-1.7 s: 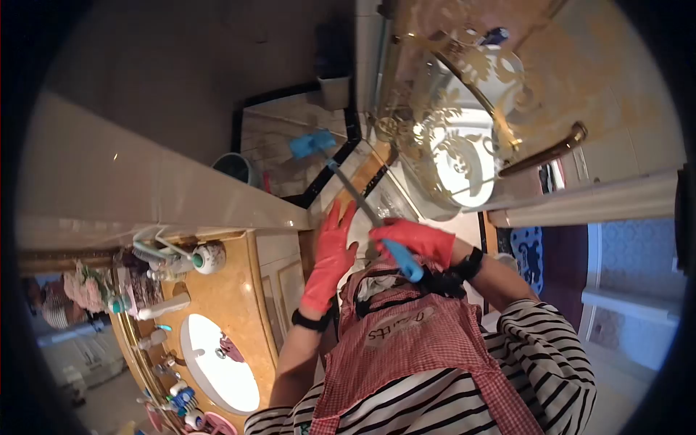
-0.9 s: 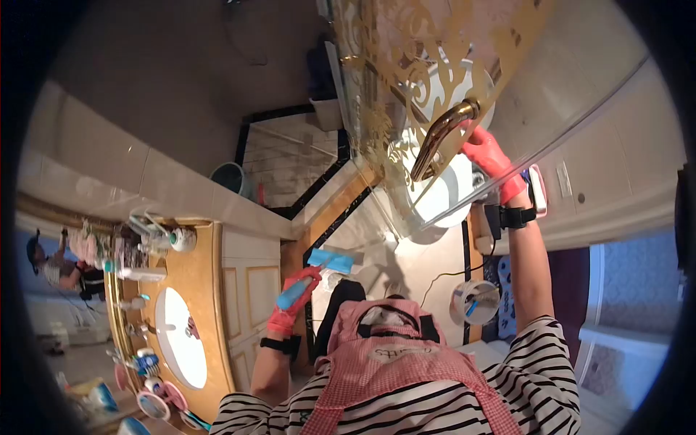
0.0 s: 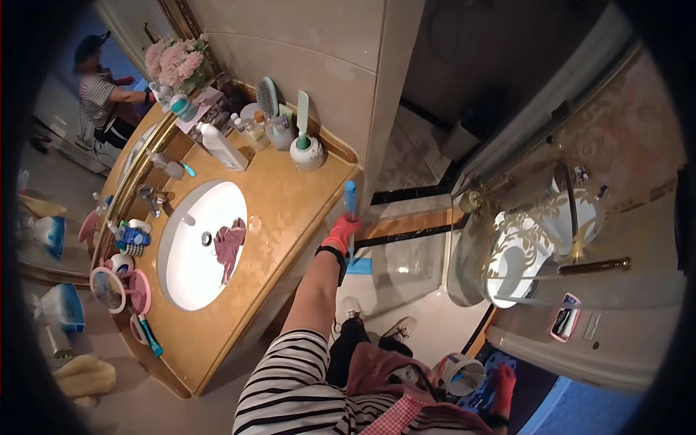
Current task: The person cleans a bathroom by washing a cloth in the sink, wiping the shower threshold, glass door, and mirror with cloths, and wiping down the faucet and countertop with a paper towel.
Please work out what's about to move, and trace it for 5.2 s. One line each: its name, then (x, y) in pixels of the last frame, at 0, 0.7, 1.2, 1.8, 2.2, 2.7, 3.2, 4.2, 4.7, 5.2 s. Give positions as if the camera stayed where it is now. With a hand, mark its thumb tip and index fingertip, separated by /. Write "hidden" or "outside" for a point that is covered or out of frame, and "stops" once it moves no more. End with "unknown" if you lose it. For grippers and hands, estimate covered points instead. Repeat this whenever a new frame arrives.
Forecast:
blue floor squeegee with long handle: (352, 239) (356, 224) stops
glass shower door with gold pattern: (565, 201) (565, 201) (565, 201) (565, 201) (565, 201) (581, 212) (579, 216) (556, 184) (493, 80) (485, 46)
white cleaning cloth: (402, 381) (402, 381) (457, 361) (624, 284) (543, 320) (548, 295) (505, 300) (446, 371) (425, 353) hidden
left hand: (358, 213)/(356, 213) (395, 322)/(405, 321) (436, 350)/(453, 340) (609, 311)/(620, 295) (533, 316)/(538, 312) (535, 287)/(544, 279) (499, 290)/(501, 284) (432, 366)/(440, 356) (394, 344)/(399, 336) (377, 340)/(377, 330)
right hand: (502, 362)/(499, 364) (469, 369)/(465, 368) (477, 363)/(473, 360) (501, 374)/(497, 372) (571, 336)/(566, 335) (610, 278)/(612, 271) (603, 268)/(601, 258) (568, 278)/(585, 273) (434, 172)/(421, 158) (419, 192)/(426, 170)

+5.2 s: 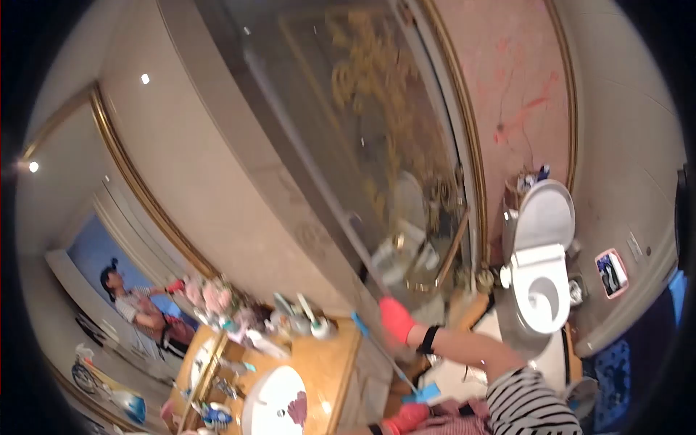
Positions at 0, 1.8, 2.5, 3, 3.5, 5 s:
glass shower door with gold pattern: (386, 185) (623, 286) (623, 286) (623, 286) (623, 286) (391, 177)
small red-handled cleaning tool: (379, 318) (379, 318) hidden hidden (438, 332) (374, 421)

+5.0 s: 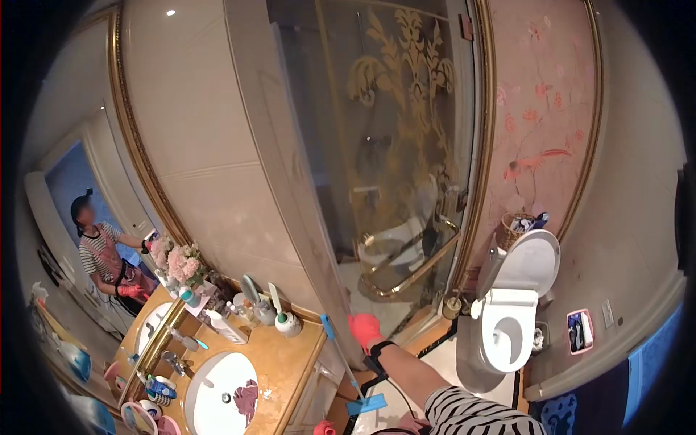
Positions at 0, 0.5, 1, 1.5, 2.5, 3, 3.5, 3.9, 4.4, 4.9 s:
glass shower door with gold pattern: (397, 185) (396, 194) (394, 204) stops
small red-handled cleaning tool: (324, 427) (355, 421) (388, 411) outside outside outside hidden hidden hidden hidden

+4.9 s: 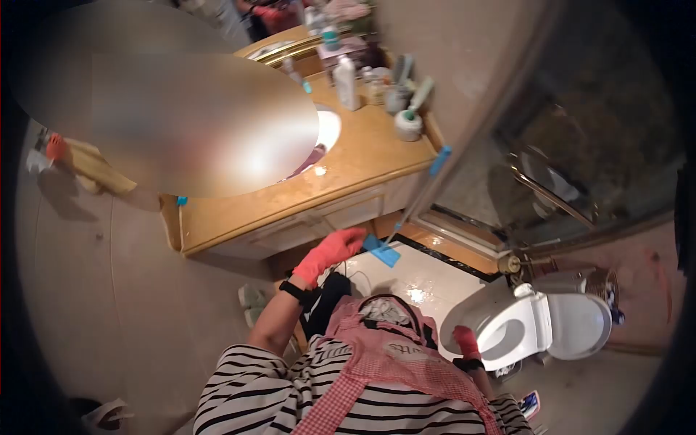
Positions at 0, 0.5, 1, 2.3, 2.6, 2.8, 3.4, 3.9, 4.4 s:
white cleaning cloth: (386, 312) (386, 312) (386, 312) (188, 88) (172, 84) (193, 95) (200, 82) (199, 20) (226, 6)
left hand: (358, 240)/(360, 229) (247, 86)/(260, 87) (242, 78)/(254, 79) (181, 90)/(185, 86) (168, 78)/(166, 80) (191, 88)/(189, 88) (198, 77)/(194, 78) (205, 38)/(204, 26) (228, 24)/(230, 14)
right hand: (452, 327)/(452, 323) (313, 163)/(314, 160) (294, 146)/(299, 142) (310, 144)/(307, 139) (310, 142)/(307, 140) (310, 143)/(307, 141) (311, 142)/(308, 139) stops

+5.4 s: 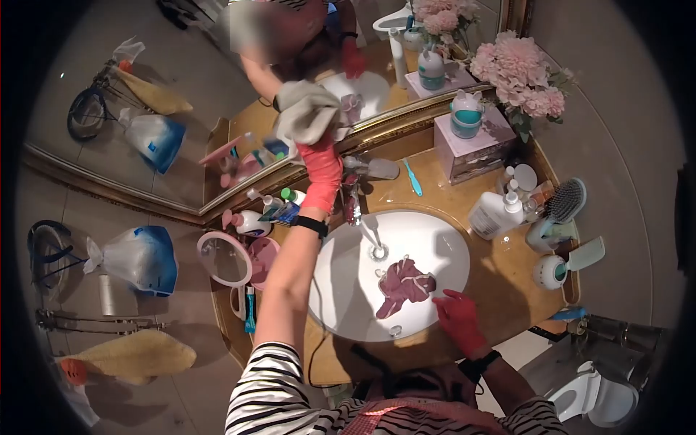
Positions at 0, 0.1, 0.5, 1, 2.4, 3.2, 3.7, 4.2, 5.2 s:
white cleaning cloth: (310, 112) (331, 95) outside (385, 101) (243, 159) (197, 254) outside outside outside
clear spray bottle: (375, 169) (375, 169) (370, 166) (413, 144) (423, 146) stops
left hand: (331, 137)/(323, 112) (338, 123)/(341, 104) (356, 22)/outside (389, 118)/(404, 103) (249, 178)/(270, 173) (223, 235)/(224, 234) (407, 433)/(425, 426) outside/(415, 432) (351, 3)/outside
right hand: (440, 300)/(437, 293) (424, 271)/(422, 259) (374, 178)/(383, 154) (406, 156)/(425, 141) (328, 280)/(322, 268) (420, 314)/(418, 305) (462, 340)/(460, 331) (468, 377)/(466, 367) (501, 337)/(501, 331)

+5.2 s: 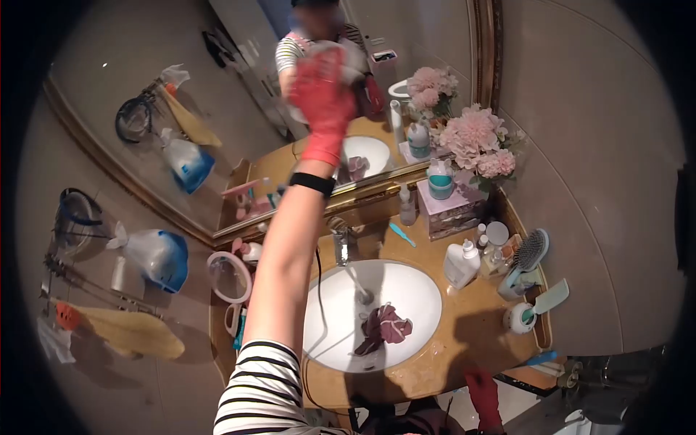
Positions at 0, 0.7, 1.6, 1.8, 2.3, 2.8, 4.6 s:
white cleaning cloth: (326, 71) (349, 149) (184, 0) (360, 31) (278, 175) outside outside
left hand: (349, 91)/(343, 68) (362, 155)/(375, 147) (205, 1)/outside (375, 41)/(396, 18) (294, 191)/(296, 190) outside outside
right hand: (467, 375)/(468, 370) (463, 370)/(465, 363) (470, 378)/(469, 369) (464, 366)/(464, 361) (474, 371)/(474, 366) (441, 389)/(440, 380) outside

